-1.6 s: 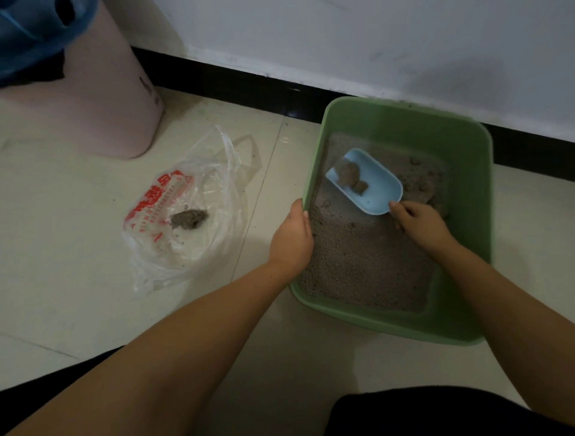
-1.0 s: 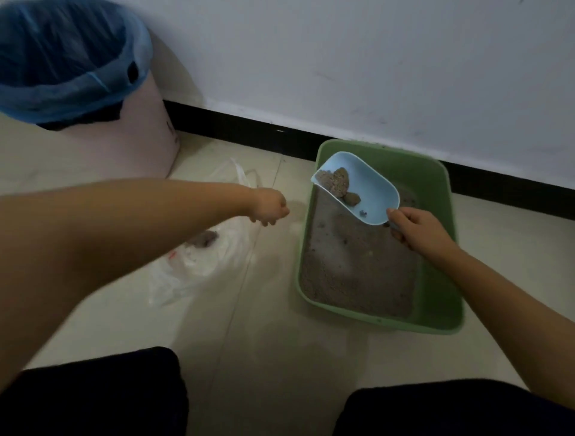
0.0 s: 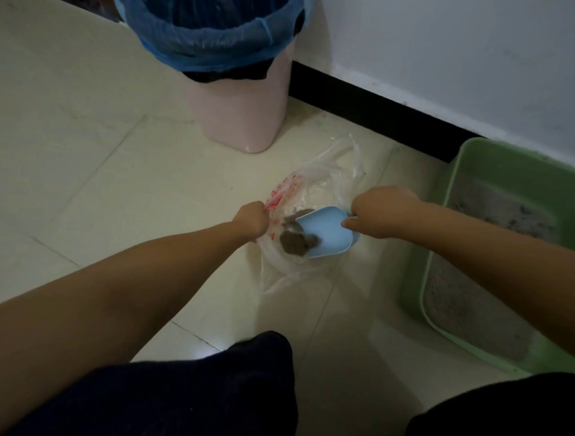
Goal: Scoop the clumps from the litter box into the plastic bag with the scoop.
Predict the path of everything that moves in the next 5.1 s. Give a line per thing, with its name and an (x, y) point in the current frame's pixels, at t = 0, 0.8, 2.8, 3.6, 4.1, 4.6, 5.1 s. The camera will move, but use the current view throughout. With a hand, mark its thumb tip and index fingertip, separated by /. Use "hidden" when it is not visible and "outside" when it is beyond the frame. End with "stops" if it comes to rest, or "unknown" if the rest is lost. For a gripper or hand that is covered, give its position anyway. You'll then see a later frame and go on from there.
light blue litter scoop: (327, 231) (564, 253) (573, 225) (502, 215) (498, 225) (490, 228) (509, 237)
clear plastic bag with red print: (304, 220) (326, 198) stops
left hand: (266, 209)/(264, 218) (458, 227)/(440, 215) (430, 223)/(421, 210) (434, 222)/(425, 209) (432, 223)/(424, 209) (433, 223)/(425, 211) (427, 229)/(412, 218)
right hand: (338, 215)/(357, 214) outside outside (517, 237)/(520, 260) (509, 253)/(505, 269) (504, 252)/(497, 274) (524, 270)/(521, 294)

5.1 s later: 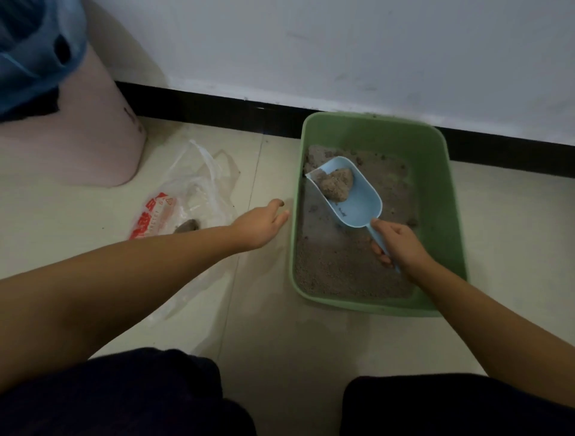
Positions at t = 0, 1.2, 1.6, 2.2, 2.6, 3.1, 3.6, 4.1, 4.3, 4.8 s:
light blue litter scoop: (350, 194) (175, 217) (193, 219) (385, 160) (396, 207) (371, 189) (346, 184) (340, 169) (338, 163) (337, 178)
clear plastic bag with red print: (184, 212) (185, 242) (177, 233) (173, 213) stops
left hand: (288, 209)/(281, 202) (132, 230)/(136, 242) (121, 224)/(123, 233) (297, 216)/(287, 205) (301, 226)/(292, 201) stops
right hand: (371, 219)/(372, 241) (198, 204)/(218, 224) (214, 209)/(240, 225) (415, 185)/(414, 203) (415, 214)/(424, 232) (390, 201)/(398, 206) (365, 191)/(373, 199) (357, 179)/(365, 194) (353, 174)/(365, 179) (354, 192)/(353, 213)

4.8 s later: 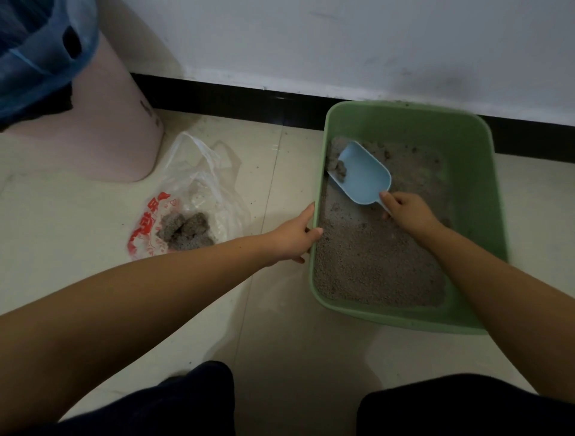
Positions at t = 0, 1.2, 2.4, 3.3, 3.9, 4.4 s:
light blue litter scoop: (362, 174) (373, 171) (198, 232) (406, 229) (386, 213) (360, 218)
clear plastic bag with red print: (187, 212) (187, 212) (190, 232) (186, 217) stops
left hand: (322, 228)/(314, 200) (321, 227)/(314, 199) (139, 246)/(143, 255) (318, 236)/(310, 236) (320, 236)/(313, 236) (320, 236)/(314, 235)
right hand: (381, 190)/(379, 213) (396, 193)/(392, 218) (219, 215)/(238, 229) (436, 232)/(451, 253) (416, 215)/(428, 229) (389, 222)/(400, 226)

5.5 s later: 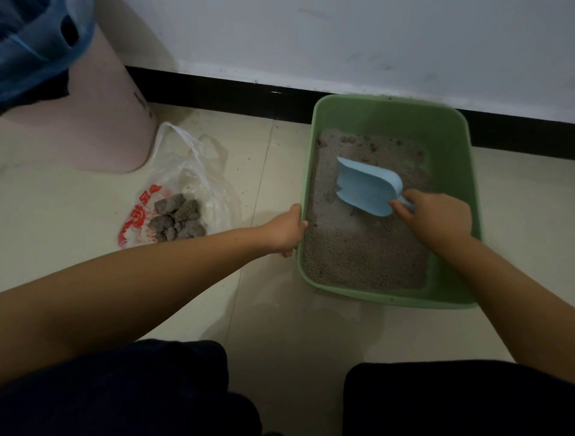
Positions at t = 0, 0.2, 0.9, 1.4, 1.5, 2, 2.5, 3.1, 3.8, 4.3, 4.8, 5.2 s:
light blue litter scoop: (370, 188) (371, 197) (353, 195) (357, 193) (355, 184) (220, 205) (205, 186) (392, 145) (360, 138) (347, 149) (349, 150) (359, 153)
clear plastic bag with red print: (178, 203) (178, 203) (178, 203) (178, 203) (178, 203) (178, 203) (185, 216) (181, 198) stops
left hand: (307, 220)/(300, 219) (307, 220)/(301, 219) (306, 220)/(300, 218) (306, 220)/(298, 212) (294, 215)/(287, 215) (126, 217)/(97, 210) (128, 212)/(126, 214) (316, 176)/(303, 161) (310, 174)/(301, 154) stops
right hand: (393, 199)/(408, 199) (395, 207)/(408, 204) (381, 211)/(390, 227) (386, 215)/(387, 236) (387, 205)/(388, 227) (248, 199)/(266, 220) (223, 174)/(248, 182) (409, 158)/(420, 161) (385, 146)/(394, 146) (365, 157)/(367, 165) (365, 174)/(359, 181) (377, 177)/(374, 194)

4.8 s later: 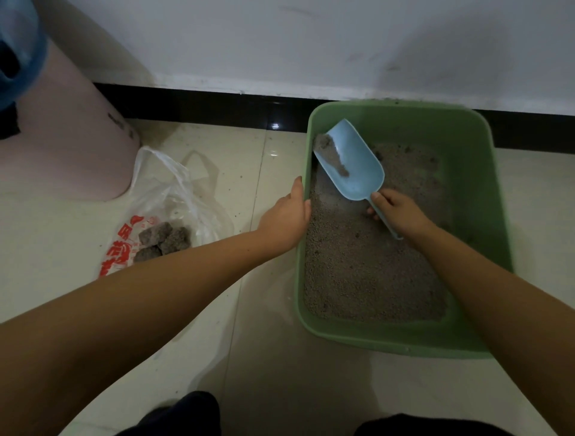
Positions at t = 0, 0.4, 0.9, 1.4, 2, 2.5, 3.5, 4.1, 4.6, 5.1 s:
light blue litter scoop: (351, 164) (364, 170) (301, 190) (175, 264) (222, 192) (450, 264) (437, 209) (430, 182) (402, 160) (385, 162)
clear plastic bag with red print: (167, 225) (167, 225) (167, 225) (171, 257) (166, 239) stops
left hand: (307, 199)/(296, 176) (307, 198)/(297, 178) (169, 211)/(166, 210) (121, 287)/(123, 292) (144, 236)/(136, 217) (315, 244)/(299, 226) (299, 244)/(294, 227) (302, 245)/(288, 214) stops
right hand: (372, 192)/(364, 198) (386, 197)/(382, 216) (345, 200)/(355, 233) (187, 251)/(222, 254) (251, 187)/(286, 193) (466, 275)/(456, 299) (429, 233)/(415, 237) (452, 221)/(455, 210) (444, 195)/(438, 178) (422, 184)/(422, 187)

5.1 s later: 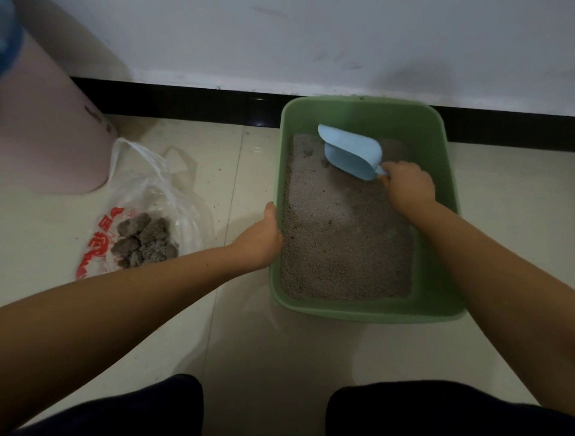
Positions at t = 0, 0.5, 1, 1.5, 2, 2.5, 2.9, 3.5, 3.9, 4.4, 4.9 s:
light blue litter scoop: (353, 153) (343, 158) (322, 158) (333, 186) (268, 171) (149, 242) (153, 218) (388, 219) (356, 227) (362, 135) (328, 157)
clear plastic bag with red print: (145, 224) (145, 224) (145, 224) (145, 224) (145, 224) (143, 247) (148, 240) (142, 226) stops
left hand: (275, 227)/(264, 201) (276, 226)/(268, 208) (276, 228)/(266, 204) (277, 230)/(266, 201) (151, 215)/(153, 223) (94, 253)/(102, 266) (98, 249)/(99, 256) (284, 240)/(272, 223) (283, 246)/(276, 217) (281, 228)/(277, 210) (282, 231)/(281, 210)
right hand: (387, 173)/(387, 175) (360, 178)/(361, 184) (339, 180)/(335, 189) (355, 218)/(346, 219) (308, 183)/(313, 212) (165, 233)/(189, 231) (165, 208)/(191, 200) (416, 215)/(433, 233) (374, 225)/(389, 222) (406, 158)/(401, 146) (367, 176)/(360, 162)

